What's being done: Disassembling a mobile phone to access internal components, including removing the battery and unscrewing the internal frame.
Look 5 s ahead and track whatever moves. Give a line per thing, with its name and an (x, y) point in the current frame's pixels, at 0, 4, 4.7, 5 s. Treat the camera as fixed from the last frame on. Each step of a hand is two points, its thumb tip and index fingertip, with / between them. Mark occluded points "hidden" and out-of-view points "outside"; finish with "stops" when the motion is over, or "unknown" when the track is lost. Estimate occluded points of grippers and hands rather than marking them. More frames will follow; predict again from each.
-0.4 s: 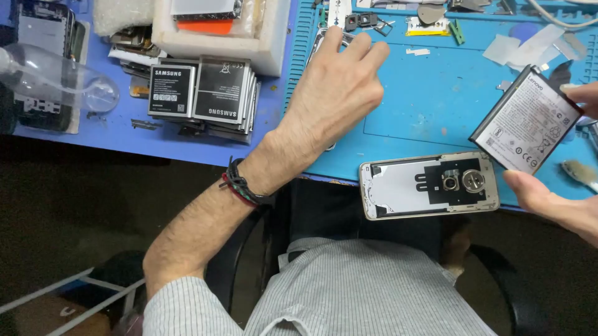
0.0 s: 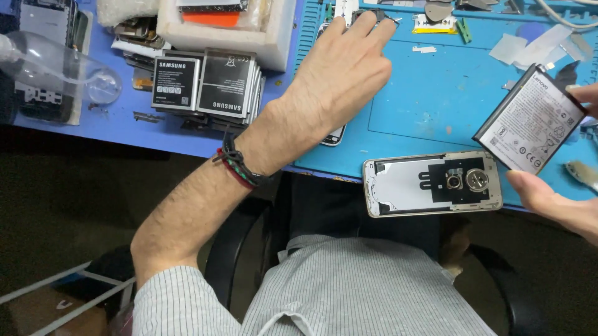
Lenovo phone battery: (530, 121) (538, 140) (316, 97) (314, 94)
left hand: (356, 69)/(359, 79) (288, 91)/(313, 97) (241, 169)/(264, 182) (255, 173)/(281, 187)
right hand: (515, 175)/(562, 90) (492, 186)/(531, 135) (322, 135)/(324, 71) (332, 136)/(342, 86)

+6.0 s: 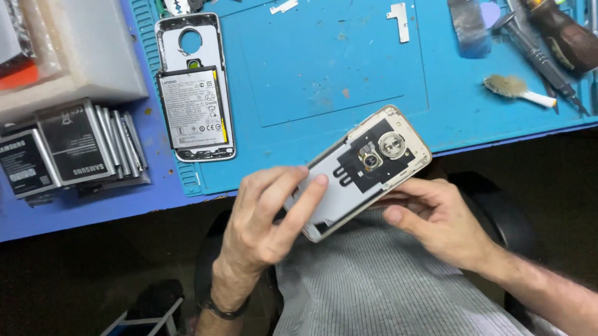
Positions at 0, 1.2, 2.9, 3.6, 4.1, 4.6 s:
opened gold phone body: (357, 173) (334, 129) (333, 118) (285, 124) (352, 118) (338, 122)
left hand: (307, 195)/(320, 180) (341, 165)/(277, 102) (341, 153)/(303, 109) (203, 152)/(169, 148) (230, 141)/(237, 116) (226, 140)/(236, 112)
right hand: (386, 213)/(369, 194) (333, 90)/(327, 79) (530, 101)/(534, 85) unknown

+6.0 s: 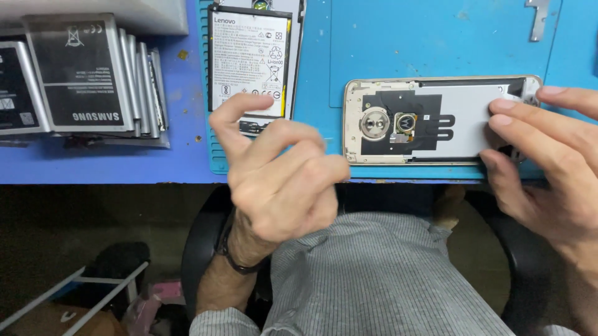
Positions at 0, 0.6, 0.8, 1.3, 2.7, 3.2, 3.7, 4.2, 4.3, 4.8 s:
opened gold phone body: (443, 121) (442, 120) (442, 119) (442, 117) (444, 116) (443, 117) (441, 117) (441, 118) (451, 115) (489, 116)
left hand: (298, 154)/(342, 167) (372, 161)/(404, 132) (371, 160)/(402, 135) (376, 151)/(381, 149) (361, 147)/(352, 170) (366, 147)/(361, 164) (365, 141)/(359, 165) (376, 162)/(377, 160) (374, 160)/(393, 151) (471, 136)/(503, 110)
right hand: (489, 149)/(500, 122) (488, 146)/(497, 119) (487, 149)/(497, 120) (449, 199)/(454, 136) (461, 182)/(466, 134) (465, 188)/(473, 141) (463, 190)/(474, 145) (481, 198)/(481, 149) (543, 176)/(549, 137) outside

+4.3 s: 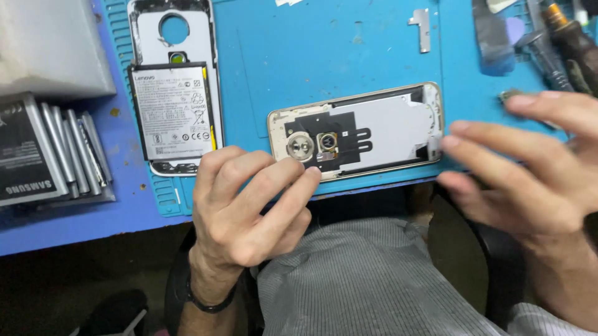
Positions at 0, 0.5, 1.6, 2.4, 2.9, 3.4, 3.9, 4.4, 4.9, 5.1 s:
opened gold phone body: (355, 133) (380, 130) (372, 134) (371, 132) (364, 132) (371, 132) (362, 143) stops
dark gray precision screwdriver: (548, 63) (548, 63) (548, 63) outside (540, 87) (520, 85) (495, 88) (505, 86) (508, 76) (504, 74)
left hand: (291, 186)/(311, 172) (369, 151)/(388, 125) (370, 150)/(379, 130) (364, 143)/(366, 129) (350, 134)/(354, 131) (357, 131)/(360, 127) (513, 106)/(500, 85) (510, 107)/(485, 80) (404, 97)/(416, 107) (407, 95)/(415, 114)
right hand: (454, 171)/(453, 136) outside outside outside (529, 70)/(520, 72) (506, 101)/outside (520, 57)/(569, 49) (537, 64)/(540, 19) (538, 82)/(556, 9) (566, 69)/outside

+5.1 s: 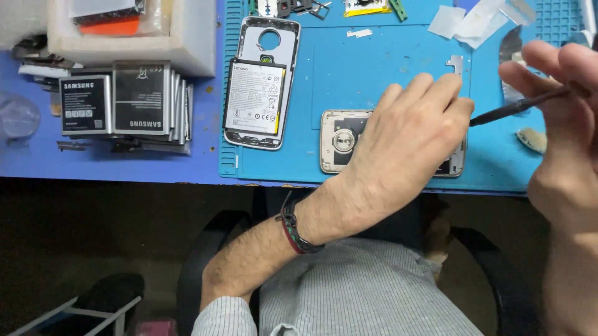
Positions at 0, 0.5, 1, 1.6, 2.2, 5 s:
dark gray precision screwdriver: (519, 105) (522, 108) (518, 104) (519, 113) (557, 123) hidden
left hand: (439, 116)/(443, 131) (427, 99)/(447, 94) (433, 102)/(448, 103) (435, 112)/(438, 132) (455, 116)/(455, 150) (275, 25)/(271, 21)
right hand: (566, 105)/(562, 53) (520, 119)/(561, 68) (563, 97)/(559, 60) (560, 103)/(577, 65) outside unknown

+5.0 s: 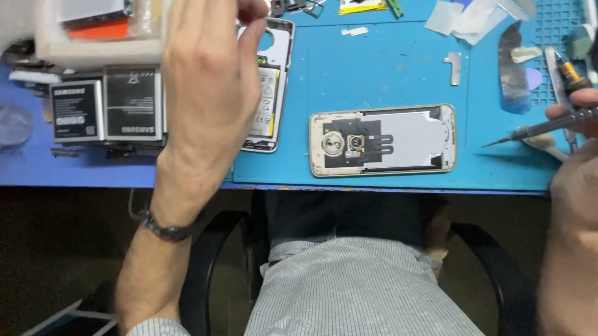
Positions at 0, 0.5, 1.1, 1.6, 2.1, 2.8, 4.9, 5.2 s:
dark gray precision screwdriver: hidden (535, 86) (532, 128) (503, 128) (515, 131) (493, 133) (554, 141) (550, 144)
left hand: (266, 26)/(261, 21) (414, 139)/(408, 104) (423, 161)/(423, 126) (477, 148)/(498, 102) (502, 155)/(516, 126) (498, 149)/(471, 139) (424, 125)/(433, 149) (412, 113)/(422, 131)

